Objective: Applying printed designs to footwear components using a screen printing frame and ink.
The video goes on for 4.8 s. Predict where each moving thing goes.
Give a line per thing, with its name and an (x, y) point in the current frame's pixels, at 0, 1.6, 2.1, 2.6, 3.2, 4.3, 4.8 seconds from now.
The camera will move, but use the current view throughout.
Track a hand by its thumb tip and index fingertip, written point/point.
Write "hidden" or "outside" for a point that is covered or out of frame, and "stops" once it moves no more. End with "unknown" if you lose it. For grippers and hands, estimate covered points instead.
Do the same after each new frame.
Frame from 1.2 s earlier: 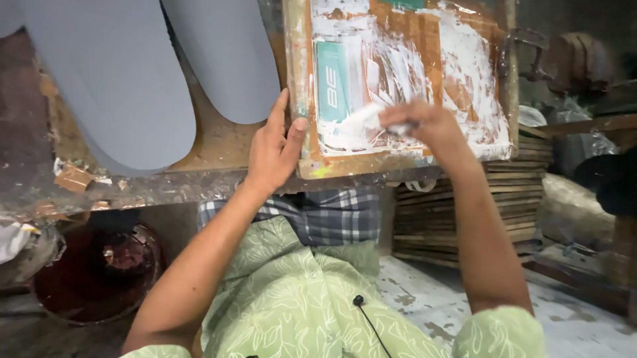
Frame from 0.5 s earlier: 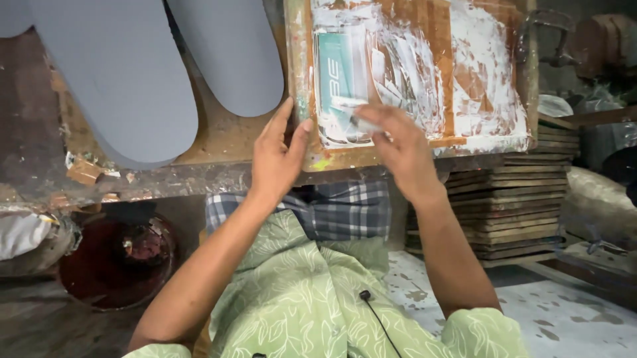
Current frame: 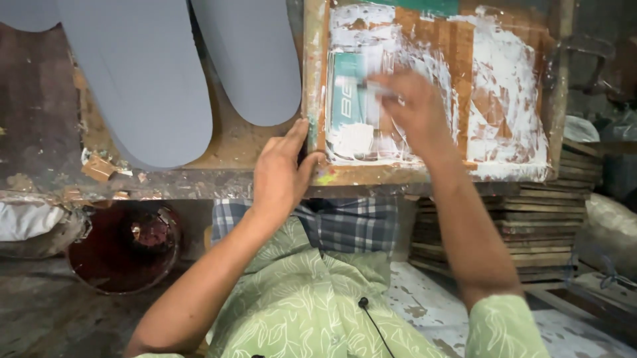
wooden screen printing frame: (438, 75) hidden hidden hidden (434, 76) (514, 85) (547, 97)
small ink-covered squeegee: (374, 86) hidden hidden hidden (369, 155) (574, 181) (593, 144)
grey sandal sole: (249, 40) (249, 40) (337, 27) (352, 58) hidden (352, 46) hidden
left hand: (320, 156)/(302, 118) outside (349, 118)/(368, 92) (361, 167)/(382, 145) (316, 142)/(299, 111) (329, 51)/(317, 29) unknown

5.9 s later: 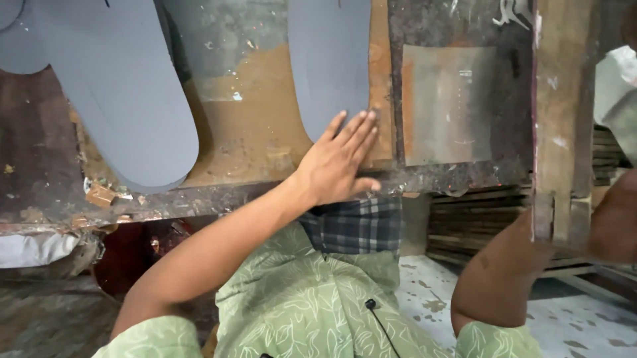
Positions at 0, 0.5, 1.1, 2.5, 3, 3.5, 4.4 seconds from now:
wooden screen printing frame: (562, 114) (413, 57) (408, 47) (587, 128) (557, 86) (518, 77) (416, 51)
small ink-covered squeegee: (617, 89) (371, 151) (329, 86) hidden (604, 57) (519, 55) (350, 49)
grey sandal sole: (119, 80) (119, 80) (119, 80) (130, 60) (313, 38) (337, 50) hidden
left hand: (379, 187)/(372, 126) (304, 126)/(286, 100) (297, 134)/(278, 99) (212, 118)/(124, 60) (359, 139)/(347, 94) (388, 177)/(376, 117) (308, 141)/(286, 107)
right hand: (617, 163)/(596, 163) (379, 156)/(368, 142) (338, 108)/(326, 92) (575, 152)/(577, 151) (607, 206)/(612, 202) unknown

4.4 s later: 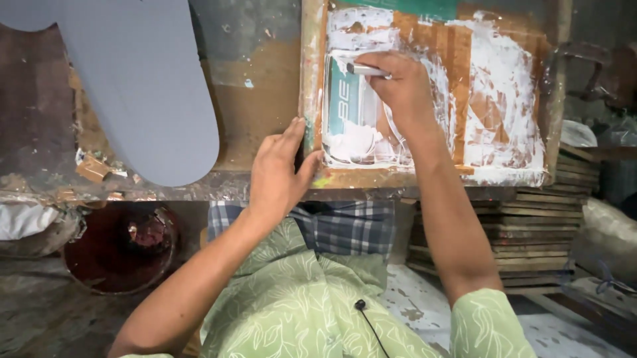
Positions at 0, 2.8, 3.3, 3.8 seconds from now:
wooden screen printing frame: (434, 80) hidden (597, 150) hidden
grey sandal sole: (144, 78) (180, 47) (356, 41) (359, 75)
left hand: (318, 155)/(300, 119) (233, 124)/(242, 89) (398, 143)/(385, 90) (390, 207)/(382, 143)

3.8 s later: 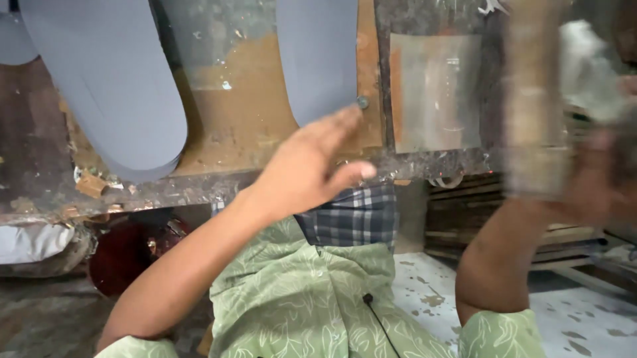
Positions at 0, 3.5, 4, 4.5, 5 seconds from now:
grey sandal sole: (111, 70) (290, 62) (327, 48) (310, 43) hidden
left hand: (365, 179)/(353, 117) (328, 149)/(316, 110) (381, 160)/(362, 104) (353, 182)/(345, 126) (298, 134)/(271, 106)

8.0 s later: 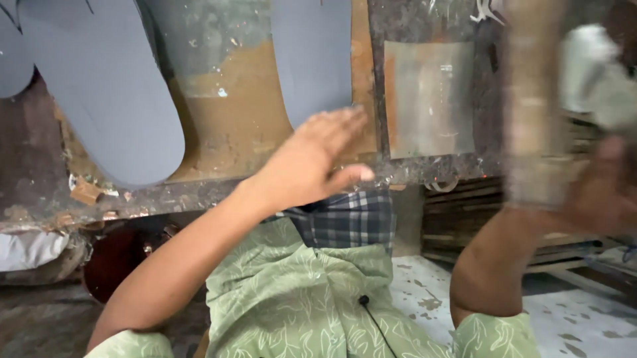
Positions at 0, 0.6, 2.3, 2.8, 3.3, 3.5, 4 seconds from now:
wooden screen printing frame: hidden (395, 63) (542, 17) (531, 80) (471, 65) (450, 60) (410, 58)
small ink-covered squeegee: hidden (333, 112) hidden (588, 88) (497, 130) (469, 143) (389, 93)
grey sandal sole: (105, 80) (105, 80) (106, 76) (292, 61) (319, 63) (320, 53) (320, 53)
left hand: (365, 182)/(358, 120) (297, 148)/(271, 118) (170, 61)/(100, 14) (343, 146)/(326, 103) (366, 186)/(360, 135) (342, 141)/(336, 90) (323, 120)/(306, 94)

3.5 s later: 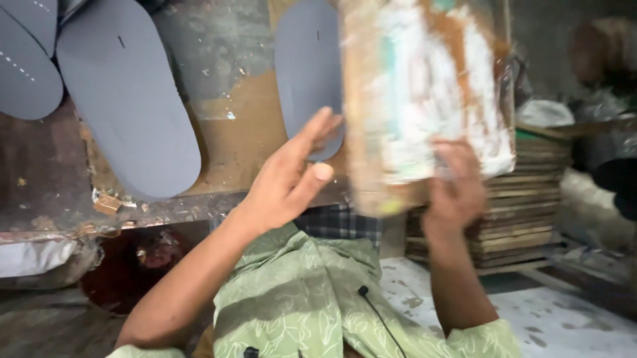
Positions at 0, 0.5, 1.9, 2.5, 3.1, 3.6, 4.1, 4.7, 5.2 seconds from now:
wooden screen printing frame: (426, 89) (388, 83) (384, 89) (397, 97) (515, 83) hidden hidden (422, 115) (383, 90)
small ink-covered squeegee: (444, 164) (369, 113) (315, 96) (397, 163) hidden hidden hidden (439, 154) (322, 135)
grey sandal sole: (309, 75) (309, 75) (309, 75) (309, 75) (277, 47) hidden hidden hidden hidden
grey sandal sole: (129, 97) (129, 97) (129, 97) (129, 97) (129, 97) (141, 111) (293, 67) (306, 90) hidden
left hand: (330, 165)/(323, 115) (307, 139)/(290, 113) (282, 159)/(268, 136) (309, 154)/(309, 122) (253, 50)/(251, 47) (221, 175)/(189, 142) (344, 137)/(331, 96) (339, 177)/(329, 125) (291, 161)/(271, 135)
right hand: (443, 163)/(447, 144) (387, 118)/(369, 109) (326, 111)/(315, 104) (398, 164)/(388, 156) (567, 184)/(558, 194) unknown

